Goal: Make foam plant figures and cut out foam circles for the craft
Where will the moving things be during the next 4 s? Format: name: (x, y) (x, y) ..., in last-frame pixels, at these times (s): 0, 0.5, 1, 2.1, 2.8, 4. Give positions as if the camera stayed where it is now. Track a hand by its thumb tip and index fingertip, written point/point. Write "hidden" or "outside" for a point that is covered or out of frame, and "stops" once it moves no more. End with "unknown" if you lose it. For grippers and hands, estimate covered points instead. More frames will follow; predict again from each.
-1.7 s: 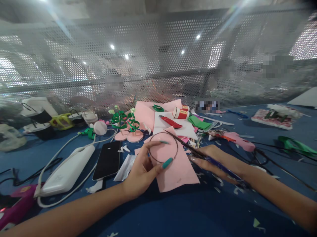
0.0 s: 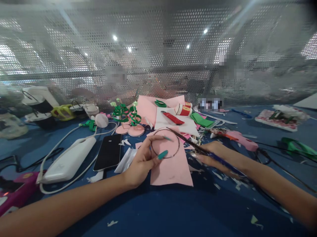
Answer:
thin metal bangle: (165, 144) (166, 145) (167, 146) (167, 149) stops
small pink foam sheet: (170, 160) (169, 164) (168, 165) (166, 168) stops
left hand: (167, 156)/(164, 140) (166, 157)/(165, 140) (165, 158)/(165, 140) (162, 160)/(166, 143) (161, 161)/(166, 143) (163, 160)/(167, 144)
right hand: (192, 154)/(205, 162) (191, 154)/(203, 162) (194, 157)/(206, 163) (195, 160)/(209, 165) (197, 163)/(207, 166) (196, 161)/(211, 166)

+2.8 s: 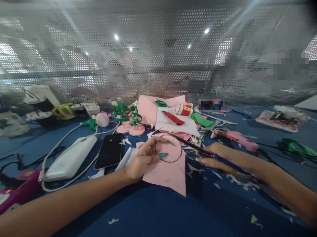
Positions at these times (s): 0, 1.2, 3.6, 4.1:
blue-handled scissors: (212, 155) (211, 155) (207, 147) (210, 141)
thin metal bangle: (168, 148) (169, 149) (183, 150) (192, 155)
small pink foam sheet: (166, 167) (166, 167) (175, 165) (180, 158)
left hand: (162, 160)/(167, 143) (164, 159)/(169, 144) (173, 156)/(165, 140) (171, 150)/(168, 137)
right hand: (198, 162)/(208, 166) (197, 161)/(212, 166) (189, 152)/(190, 152) (194, 144)/(198, 149)

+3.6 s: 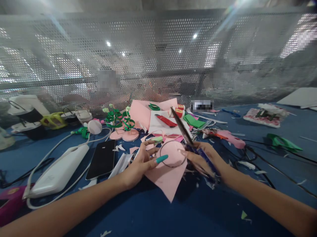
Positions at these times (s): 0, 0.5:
blue-handled scissors: (195, 149) (198, 143)
thin metal bangle: (173, 154) (182, 158)
small pink foam sheet: (166, 170) (170, 162)
left hand: (163, 161)/(156, 144) (162, 154)/(160, 141)
right hand: (178, 155)/(180, 155) (183, 148)/(188, 151)

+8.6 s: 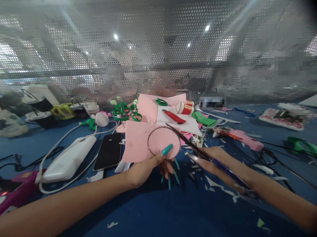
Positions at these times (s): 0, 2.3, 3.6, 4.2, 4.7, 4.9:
small pink foam sheet: (148, 142) (148, 138) (150, 135) (151, 134) (151, 131) (151, 130)
left hand: (166, 148)/(172, 175) (164, 147)/(169, 166) (163, 143)/(157, 165) (162, 145)/(160, 156) (160, 143)/(163, 156) (159, 141)/(157, 159)

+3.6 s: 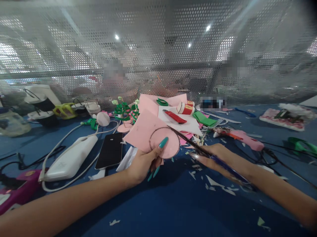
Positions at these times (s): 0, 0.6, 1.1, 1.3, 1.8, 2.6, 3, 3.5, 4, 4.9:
thin metal bangle: (164, 143) (165, 143) (163, 142) (162, 141) (165, 144) (165, 144) (164, 143) (165, 147) (165, 146) (166, 149)
small pink foam sheet: (151, 134) (152, 133) (152, 131) (152, 130) (156, 132) (157, 131) (157, 130) (157, 132) stops
left hand: (164, 142)/(158, 164) (163, 144)/(161, 155) (161, 142)/(164, 155) (160, 140)/(158, 158) (165, 144)/(157, 163) (161, 142)/(161, 160) (161, 141)/(161, 154) (167, 143)/(160, 163) (165, 143)/(159, 160) (166, 145)/(157, 161)

